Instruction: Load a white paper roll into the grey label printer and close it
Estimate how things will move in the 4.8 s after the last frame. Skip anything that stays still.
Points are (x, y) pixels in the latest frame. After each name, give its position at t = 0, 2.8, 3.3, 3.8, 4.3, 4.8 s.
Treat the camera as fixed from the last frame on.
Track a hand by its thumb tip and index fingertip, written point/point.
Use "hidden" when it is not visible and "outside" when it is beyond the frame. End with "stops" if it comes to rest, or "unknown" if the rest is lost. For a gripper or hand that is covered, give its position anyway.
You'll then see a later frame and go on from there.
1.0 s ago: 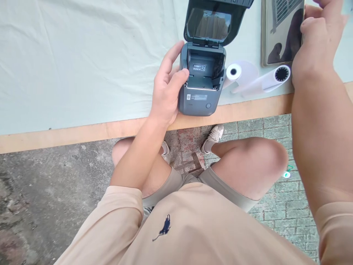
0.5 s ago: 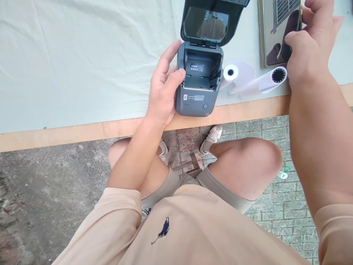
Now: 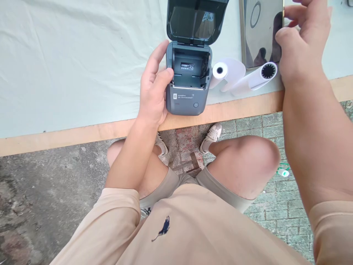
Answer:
white paper roll with wide ribbed black core: (260, 77) (260, 77) (260, 77) (260, 77) (260, 77) (222, 133)
smartphone in a clear case: (263, 31) (261, 30) (256, 24) (247, 23) (273, 14) (273, 14)
right hand: (277, 46)/(289, 2) (292, 35)/(288, 29) (250, 37)/(277, 1) (239, 58)/outside (290, 67)/(306, 28) (222, 134)/(210, 113)

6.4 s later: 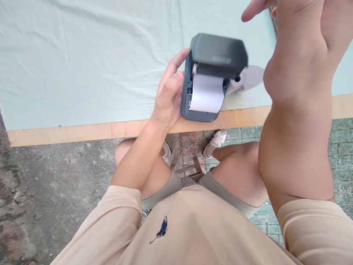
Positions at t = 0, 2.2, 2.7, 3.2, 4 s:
white paper roll with wide ribbed black core: (208, 82) (233, 52) (255, 53) (276, 53) (276, 53)
white paper roll with narrow black core: (237, 80) (237, 80) (237, 80) (237, 80) (236, 56)
left hand: (184, 70)/(193, 52) (194, 76)/(188, 50) stops

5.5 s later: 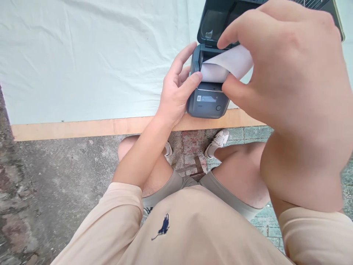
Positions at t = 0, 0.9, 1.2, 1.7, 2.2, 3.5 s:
white paper roll with narrow black core: (216, 71) (213, 80) (213, 100) (209, 98) (209, 101) (298, 33)
left hand: (204, 73)/(200, 45) (206, 97)/(196, 45) (207, 94)/(197, 46) (190, 67)/(196, 47) (191, 72)/(192, 44) (192, 64)/(186, 43)
right hand: (233, 71)/(216, 47) (253, 13)/outside (216, 70)/(208, 56) (212, 75)/(214, 49) (225, 97)/(216, 54) (293, 26)/(256, 32)

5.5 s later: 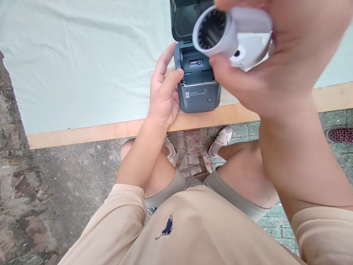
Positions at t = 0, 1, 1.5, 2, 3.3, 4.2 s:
white paper roll with wide ribbed black core: (218, 33) (201, 73) (203, 97) (199, 101) (204, 74) outside
left hand: (185, 66)/(177, 43) (192, 78)/(183, 43) (179, 70)/(187, 47) (195, 76)/(187, 47) (185, 73)/(184, 46) (185, 72)/(182, 49)
right hand: (213, 65)/(205, 19) (197, 100)/(207, 93) (236, 29)/(225, 7) (202, 90)/(203, 41) (236, 32)/(236, 42) outside

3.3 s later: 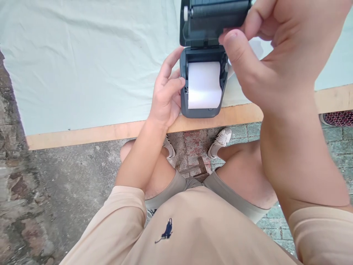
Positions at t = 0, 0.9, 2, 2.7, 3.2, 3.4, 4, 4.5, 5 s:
white paper roll with wide ribbed black core: (204, 77) (326, 6) hidden hidden (277, 32) stops
white paper roll with narrow black core: (238, 61) (238, 61) hidden (203, 68) (202, 72) (206, 77) (205, 81) (201, 104) (203, 102)
left hand: (186, 76)/(185, 50) (186, 75)/(183, 52) (184, 69)/(184, 50) (187, 72)/(185, 51) (188, 75)/(184, 52) (187, 72)/(186, 50) (196, 96)/(186, 51) (194, 84)/(187, 53) (189, 70)/(193, 54)
right hand: (235, 38)/(235, 48) outside unknown

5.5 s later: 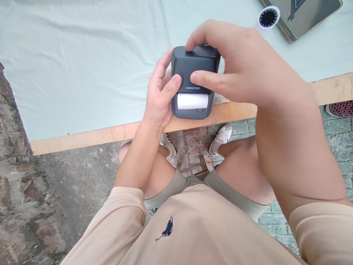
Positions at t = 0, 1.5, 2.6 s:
white paper roll with narrow black core: (192, 100) (196, 72) hidden

